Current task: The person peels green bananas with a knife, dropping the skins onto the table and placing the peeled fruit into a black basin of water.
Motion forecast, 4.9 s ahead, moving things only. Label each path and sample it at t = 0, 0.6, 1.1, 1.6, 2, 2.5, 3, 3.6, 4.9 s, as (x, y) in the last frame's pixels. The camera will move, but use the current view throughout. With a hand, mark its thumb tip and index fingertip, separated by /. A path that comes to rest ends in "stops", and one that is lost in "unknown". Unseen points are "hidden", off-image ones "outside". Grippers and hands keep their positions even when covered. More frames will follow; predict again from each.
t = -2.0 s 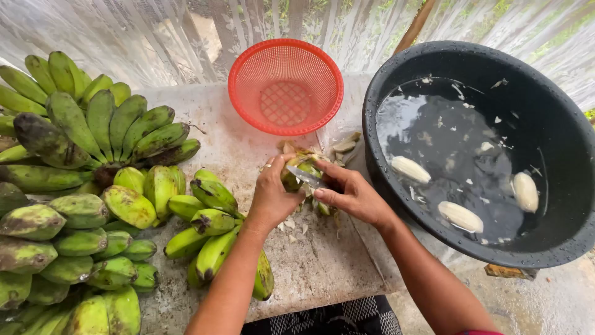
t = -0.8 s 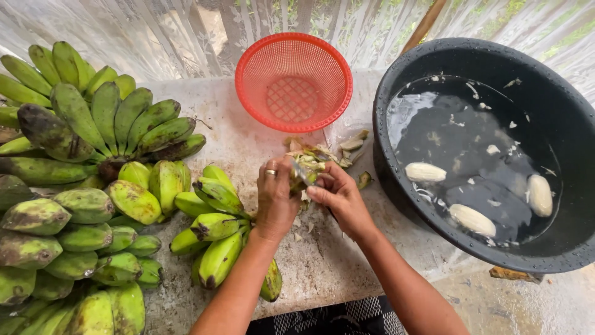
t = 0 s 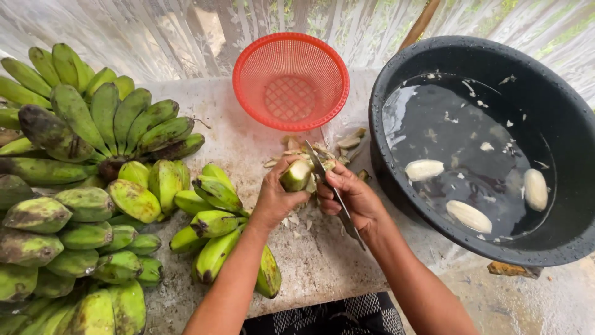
green banana: (296, 175) (273, 166) (278, 164) (278, 162) (282, 167) (287, 165) (286, 168) (285, 169) (281, 169)
kitchen knife: (332, 189) (336, 170) (303, 186) (301, 185) (311, 193) (351, 187) (336, 160) (319, 190) (301, 184)
left hand: (310, 193)/(305, 161) (264, 161)/(274, 154) (270, 165)/(283, 158) (272, 166)/(284, 159) (284, 174)/(286, 155) (275, 160)/(288, 150) (275, 163)/(287, 151) (270, 163)/(291, 154) (269, 166)/(280, 153)
right hand: (328, 172)/(320, 165) (331, 170)/(344, 137) (295, 196)/(305, 154) (293, 192)/(302, 153) (312, 171)/(306, 161) (344, 161)/(339, 140) (337, 164)/(327, 146) (308, 203)/(301, 169) (297, 193)/(295, 167)

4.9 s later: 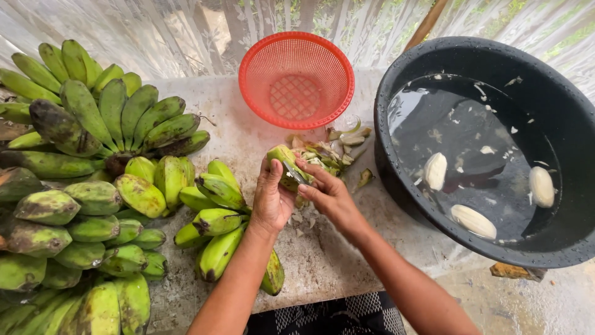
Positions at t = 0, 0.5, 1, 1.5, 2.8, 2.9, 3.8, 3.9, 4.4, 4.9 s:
kitchen knife: (305, 182) (329, 196) (336, 190) (321, 192) (330, 160) (315, 184) (330, 200) (331, 209) (317, 186) (305, 186)
left hand: (273, 163)/(283, 151) (280, 166)/(281, 145) (285, 168)/(283, 148) (283, 170)/(274, 146) (259, 162)/(279, 147) (256, 162)/(281, 148) (263, 164)/(282, 151) (258, 162)/(278, 148) (268, 165)/(275, 146) (267, 165)/(266, 146)
right hand: (301, 190)/(298, 165) (313, 182)/(308, 147) (315, 178)/(299, 156) (301, 177)/(288, 157) (328, 167)/(334, 137) (315, 195)/(312, 158) (316, 177)/(309, 159) (315, 189)/(307, 164) (312, 194)/(307, 159) (297, 190)/(295, 162)

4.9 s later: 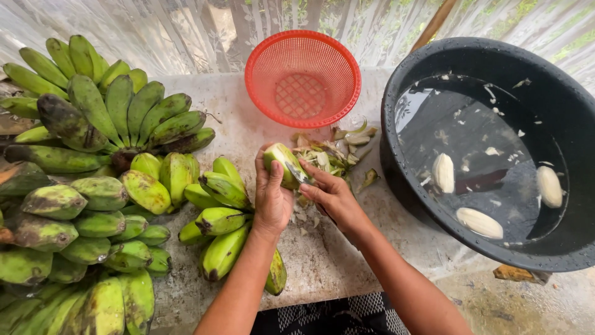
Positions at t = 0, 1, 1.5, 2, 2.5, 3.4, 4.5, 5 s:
green banana: (284, 166) (282, 165) (287, 168) (302, 179) (288, 167) (286, 170) (297, 171) (302, 178)
kitchen knife: (310, 185) (326, 176) (319, 191) (327, 174) (339, 191) (317, 190) (327, 198) (345, 194)
left hand: (273, 163)/(272, 145) (266, 160)/(277, 146) (271, 160)/(285, 150) (289, 168)/(300, 156) (274, 164)/(278, 149) (275, 165)/(281, 153) (308, 180)/(291, 161) (306, 185)/(295, 163)
right hand: (302, 188)/(300, 160) (323, 181)/(339, 145) (305, 203)/(304, 170) (319, 183)/(311, 156) (336, 166)/(315, 160) (304, 198)/(303, 177) (315, 186)/(305, 159) (338, 174)/(314, 167)

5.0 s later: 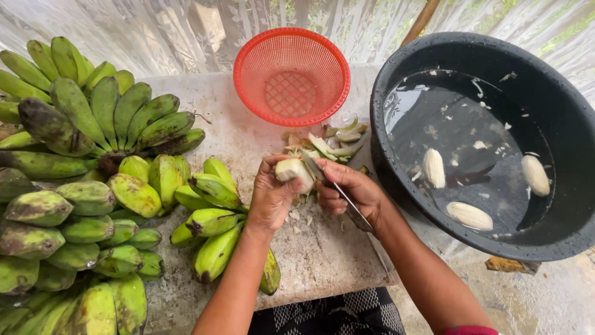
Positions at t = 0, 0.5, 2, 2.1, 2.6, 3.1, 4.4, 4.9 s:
green banana: (294, 174) (291, 172) (285, 167) (283, 166) (289, 167) (290, 169) (284, 166) (291, 165)
kitchen knife: (337, 189) (324, 195) (321, 202) (317, 204) (315, 178) (310, 179) (315, 186) (325, 195)
left hand: (298, 181)/(286, 159) (294, 178)/(280, 157) (272, 164)/(278, 149) (272, 164)/(275, 148) (281, 170)/(280, 144) (287, 174)/(281, 146) (275, 164)/(277, 145) (293, 169)/(285, 143)
right hand: (329, 170)/(306, 163) (315, 181)/(307, 170) (307, 186)/(305, 173) (313, 184)/(310, 179) (307, 187)/(299, 155) (307, 186)/(300, 161) (303, 192)/(301, 165) (316, 180)/(305, 168)

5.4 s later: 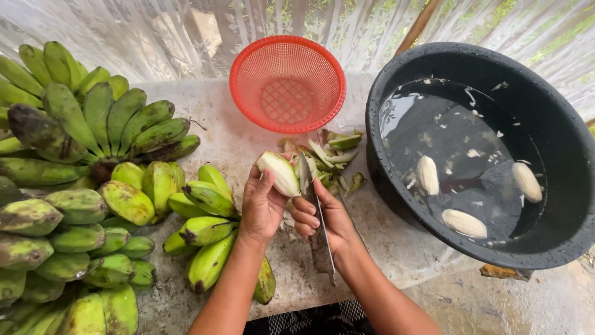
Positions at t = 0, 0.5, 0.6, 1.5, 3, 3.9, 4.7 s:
green banana: (279, 174) (278, 175) (277, 175) (278, 173) (291, 179) (285, 176) (272, 174)
kitchen knife: (316, 209) (305, 203) (305, 203) (314, 213) (320, 201) (313, 204) (300, 204)
left hand: (267, 171)/(274, 155) (260, 169)/(275, 157) (259, 170)/(275, 157) (269, 175)/(270, 153) (301, 193)/(291, 159) (286, 182)/(282, 156) (261, 172)/(272, 161)
right hand: (320, 177)/(313, 204) (296, 211)/(299, 171) (294, 210)/(296, 171) (316, 184)/(298, 173) (312, 176)/(307, 171) (303, 186)/(299, 173) (291, 214)/(294, 172)

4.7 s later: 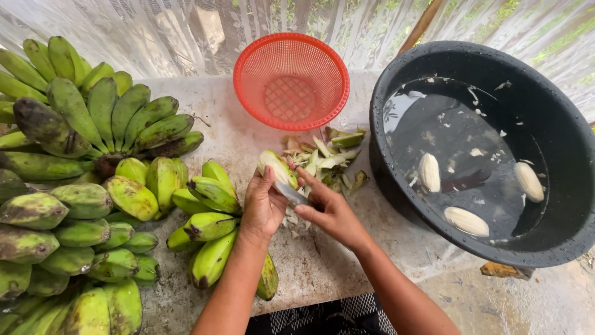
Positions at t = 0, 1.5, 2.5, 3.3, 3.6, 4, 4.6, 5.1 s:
green banana: (277, 171) (283, 171) (285, 171) (292, 170) (295, 171) (295, 172) (285, 170) (287, 173)
kitchen knife: (305, 201) (313, 185) (317, 202) (315, 185) (319, 180) (335, 193) (317, 200) (316, 195)
left hand: (267, 168)/(277, 158) (280, 173)/(277, 153) (285, 177)/(276, 155) (296, 180)/(290, 156) (304, 183)/(295, 159) (299, 181)/(289, 158) (271, 169)/(279, 153) (271, 170)/(284, 155)
right hand: (296, 211)/(299, 169) (306, 193)/(297, 163) (314, 182)/(302, 170) (304, 196)/(303, 158) (312, 189)/(306, 163) (333, 164)/(317, 163) (299, 213)/(300, 160) (303, 210)/(293, 174)

